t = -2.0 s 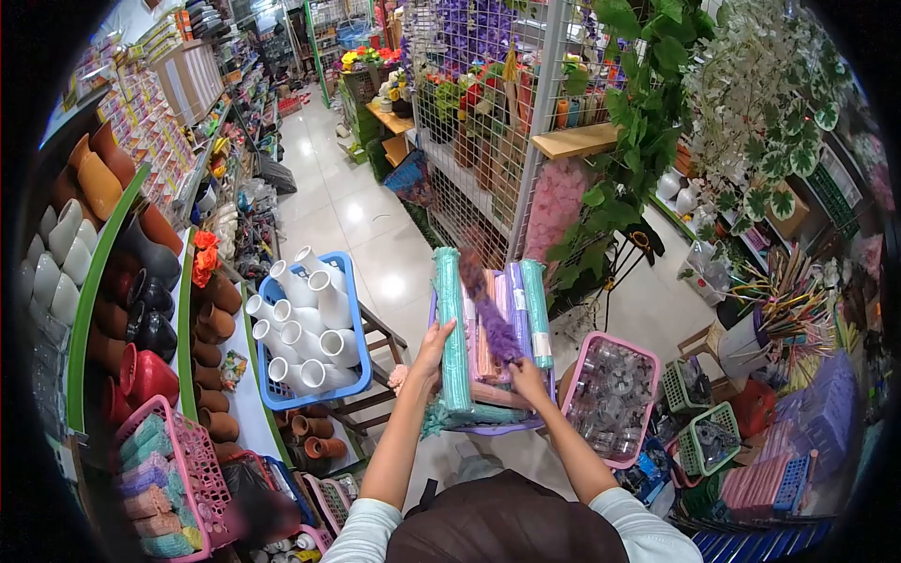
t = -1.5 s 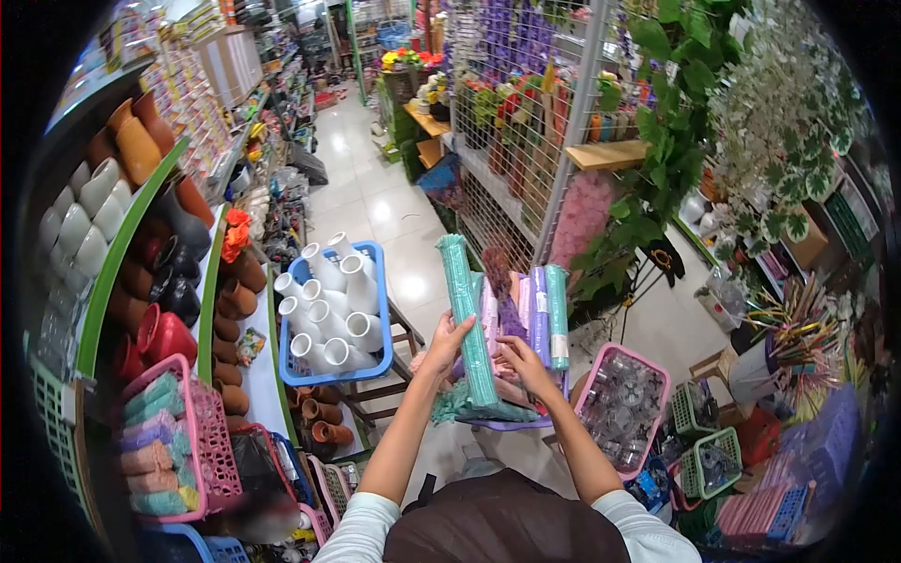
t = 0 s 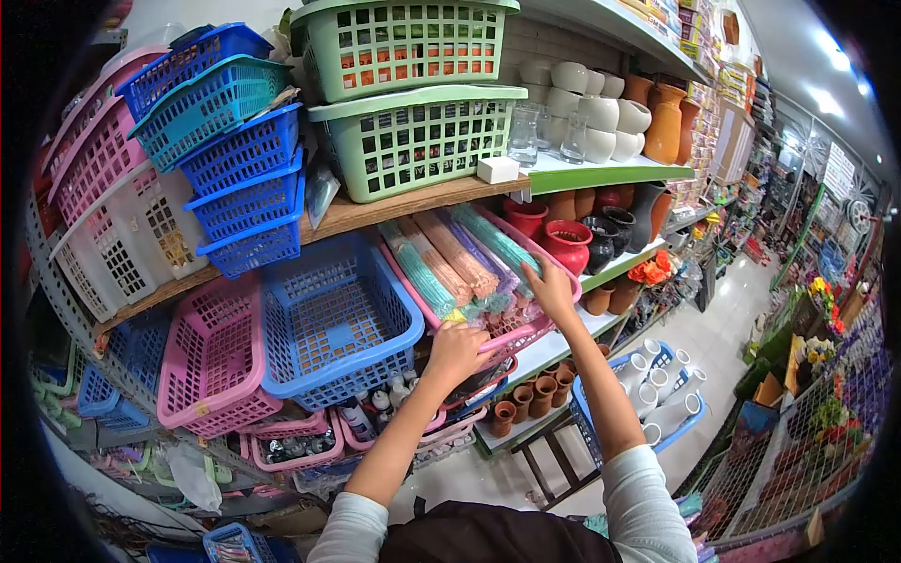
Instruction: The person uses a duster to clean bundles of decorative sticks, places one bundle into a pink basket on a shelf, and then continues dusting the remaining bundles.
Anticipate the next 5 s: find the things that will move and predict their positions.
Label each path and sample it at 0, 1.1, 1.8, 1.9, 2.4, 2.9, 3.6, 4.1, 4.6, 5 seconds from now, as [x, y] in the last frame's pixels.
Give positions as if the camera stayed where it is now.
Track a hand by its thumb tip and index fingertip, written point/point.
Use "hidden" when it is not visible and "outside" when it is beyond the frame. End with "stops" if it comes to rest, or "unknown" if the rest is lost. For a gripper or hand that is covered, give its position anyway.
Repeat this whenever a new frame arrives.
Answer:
purple and brown duster: [673, 549] [673, 549] [673, 549] [673, 549] [673, 549] [676, 555] outside outside hidden outside
teal stick bundle: outside outside outside outside outside outside outside outside outside [731, 536]
left hand: [493, 353]/[481, 344] [494, 354]/[480, 344] [581, 386]/[580, 374] [606, 409]/[608, 397] [663, 527]/[670, 519] outside outside outside outside [702, 542]/[707, 545]
right hand: [524, 265]/[534, 256] [514, 262]/[519, 248] [597, 392]/[607, 375] [617, 418]/[628, 403] outside outside outside outside unknown

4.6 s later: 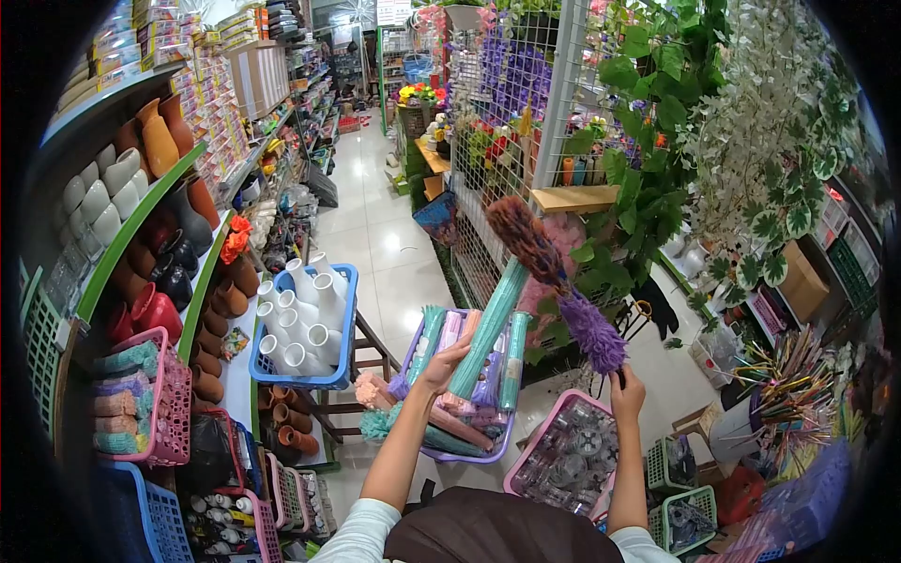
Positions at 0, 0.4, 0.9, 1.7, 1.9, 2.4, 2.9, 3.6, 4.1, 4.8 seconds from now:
purple and brown duster: [566, 296] [501, 366] [484, 388] [510, 315] [498, 318] [513, 296] [490, 329] [485, 363] [473, 370] [456, 356]
teal stick bundle: [489, 328] [460, 298] [434, 290] [440, 310] [441, 318] [439, 321] [433, 327] [430, 342] [439, 366] [393, 349]
left hand: [469, 347]/[483, 331] [434, 333]/[448, 327] [411, 320]/[439, 330] [423, 324]/[445, 330] [422, 319]/[444, 314] [417, 320]/[446, 321] [415, 320]/[441, 332] [412, 329]/[435, 335] [424, 351]/[445, 361] [374, 344]/[390, 333]
right hand: [613, 374]/[619, 368] [586, 398]/[595, 394] [575, 401]/[585, 394] [581, 374]/[592, 369] [575, 372]/[582, 369] [572, 373]/[580, 368] [561, 385]/[573, 383] [545, 415]/[551, 410] [475, 405]/[481, 409] [418, 380]/[415, 376]

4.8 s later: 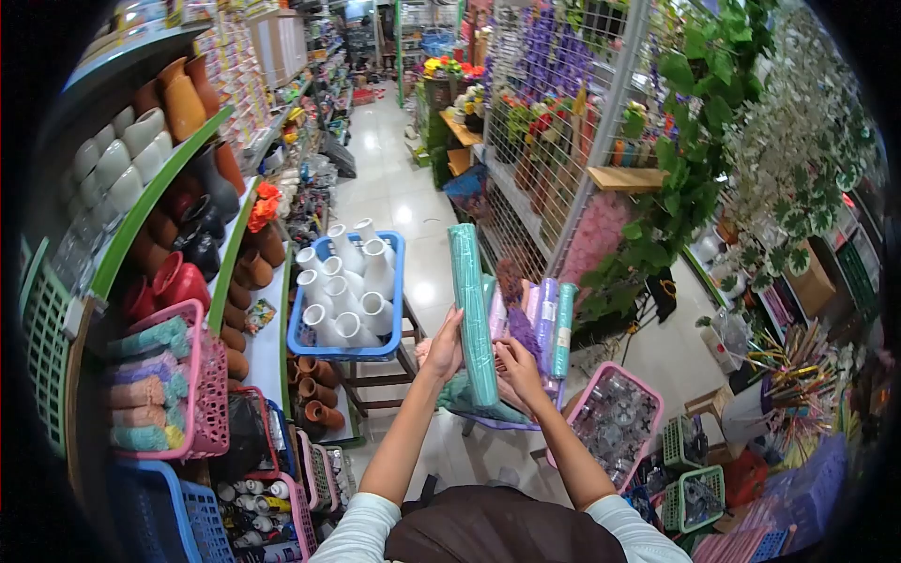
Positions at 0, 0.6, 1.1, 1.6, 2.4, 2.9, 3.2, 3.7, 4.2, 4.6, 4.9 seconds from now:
purple and brown duster: [518, 315] [518, 315] [518, 315] [518, 315] [518, 315] [518, 315] [518, 315] [518, 315] [519, 322] [519, 323] [549, 313]
teal stick bundle: [473, 315] [295, 329] [187, 319] [148, 320] [140, 332] [148, 329] stops
left hand: [460, 310]/[472, 299] [280, 351]/[279, 328] [192, 358]/[173, 340] [173, 371]/[158, 356] [181, 376]/[166, 366] [205, 377]/[194, 365] [269, 387]/[261, 374] [413, 362]/[408, 344] [528, 360]/[525, 346] [519, 354]/[510, 349] [533, 345]/[524, 340]
right hand: [499, 346]/[492, 343] [331, 389]/[327, 353] [207, 333]/[205, 315] [164, 322]/[157, 305] [155, 334]/[142, 314] [203, 358]/[192, 335] [279, 373]/[271, 351] [460, 352]/[466, 334] [528, 378]/[542, 378] [532, 382]/[530, 381] [567, 367]/[569, 378]

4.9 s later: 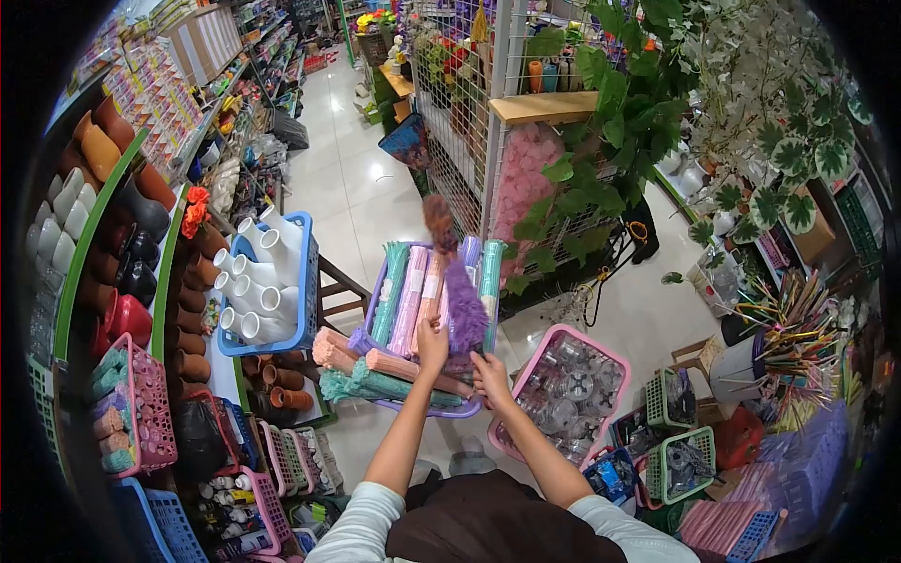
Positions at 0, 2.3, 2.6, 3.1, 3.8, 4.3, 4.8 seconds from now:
purple and brown duster: [456, 284] [483, 351] [503, 268] [480, 364] [483, 337] [482, 375] [491, 313]
purple stick bundle: [469, 267] [405, 289] [422, 313] [395, 305] [408, 310] [401, 319] [425, 331]
left hand: [444, 322]/[436, 315] [398, 331]/[408, 309] [404, 328]/[428, 315] [381, 335]/[397, 310] [389, 324]/[415, 313] [380, 315]/[411, 315] [402, 308]/[429, 305]
right hand: [473, 352]/[479, 364] [574, 366]/[580, 355] [576, 349]/[586, 336] [575, 376]/[579, 365] [574, 367]/[581, 358] [570, 383]/[573, 372] [562, 367]/[568, 359]

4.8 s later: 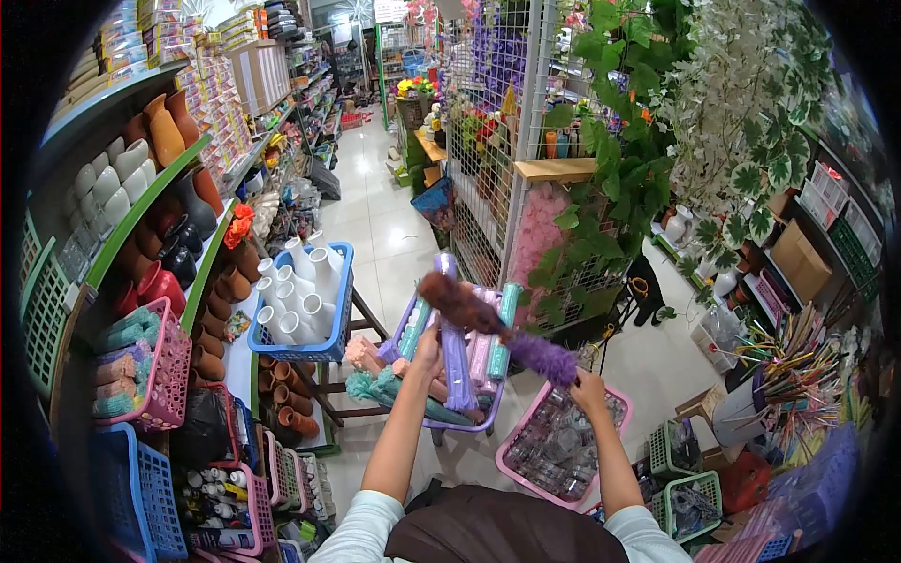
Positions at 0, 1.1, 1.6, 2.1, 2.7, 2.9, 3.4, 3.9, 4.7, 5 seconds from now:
purple and brown duster: [507, 336] [482, 330] [473, 323] stops
purple stick bundle: [453, 335] [461, 353] [367, 319] [227, 328] [123, 371] [116, 389] [114, 393] [114, 383] stops
left hand: [436, 314]/[457, 316] [448, 332]/[465, 335] [334, 307]/[337, 296] [191, 323]/[178, 323] [109, 370]/[97, 377] [101, 383]/[100, 394] [106, 390]/[106, 397] [103, 375]/[93, 371] [264, 296]/[257, 276] [371, 313]/[365, 297]
right hand: [568, 380]/[573, 375] [486, 366]/[492, 369] [377, 355]/[378, 332] [226, 333]/[224, 316] [113, 368]/[108, 357] [104, 385]/[99, 372] [107, 389]/[102, 378] [108, 381]/[95, 364] [271, 304]/[270, 274] [405, 322]/[413, 298]

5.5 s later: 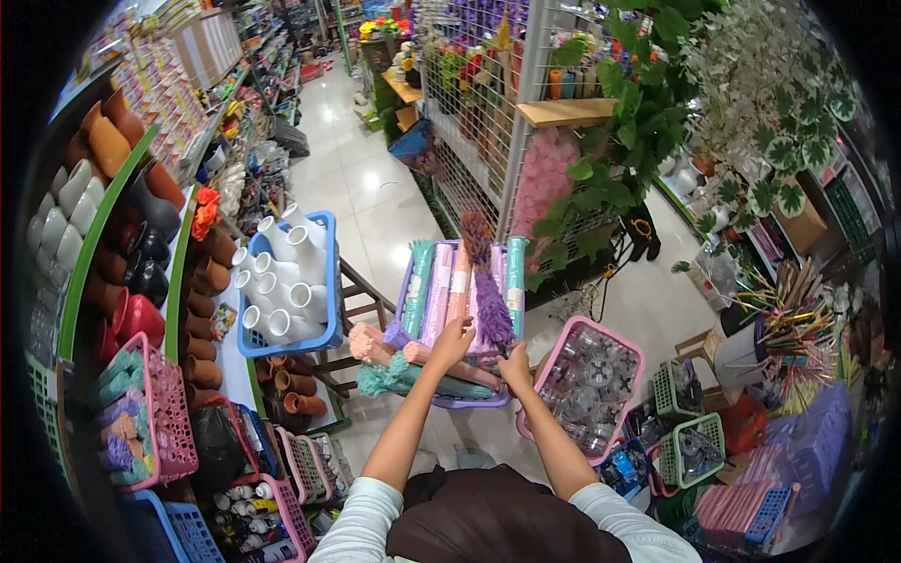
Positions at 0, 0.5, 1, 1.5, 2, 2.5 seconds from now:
purple and brown duster: [486, 289] [552, 294] [571, 307] [507, 331] [491, 341] [491, 305]
teal stick bundle: [515, 287] [517, 283] [522, 292] [456, 258] [412, 249] [424, 263]
left hand: [473, 330]/[469, 319] [519, 319]/[503, 302] [518, 316]/[509, 295] [437, 291]/[456, 285] [405, 301]/[414, 278] [413, 312]/[415, 283]
right hand: [493, 355]/[515, 344] [559, 364]/[563, 365] [581, 387]/[582, 392] [597, 379]/[601, 371] [593, 364]/[599, 354] [592, 349]/[598, 340]

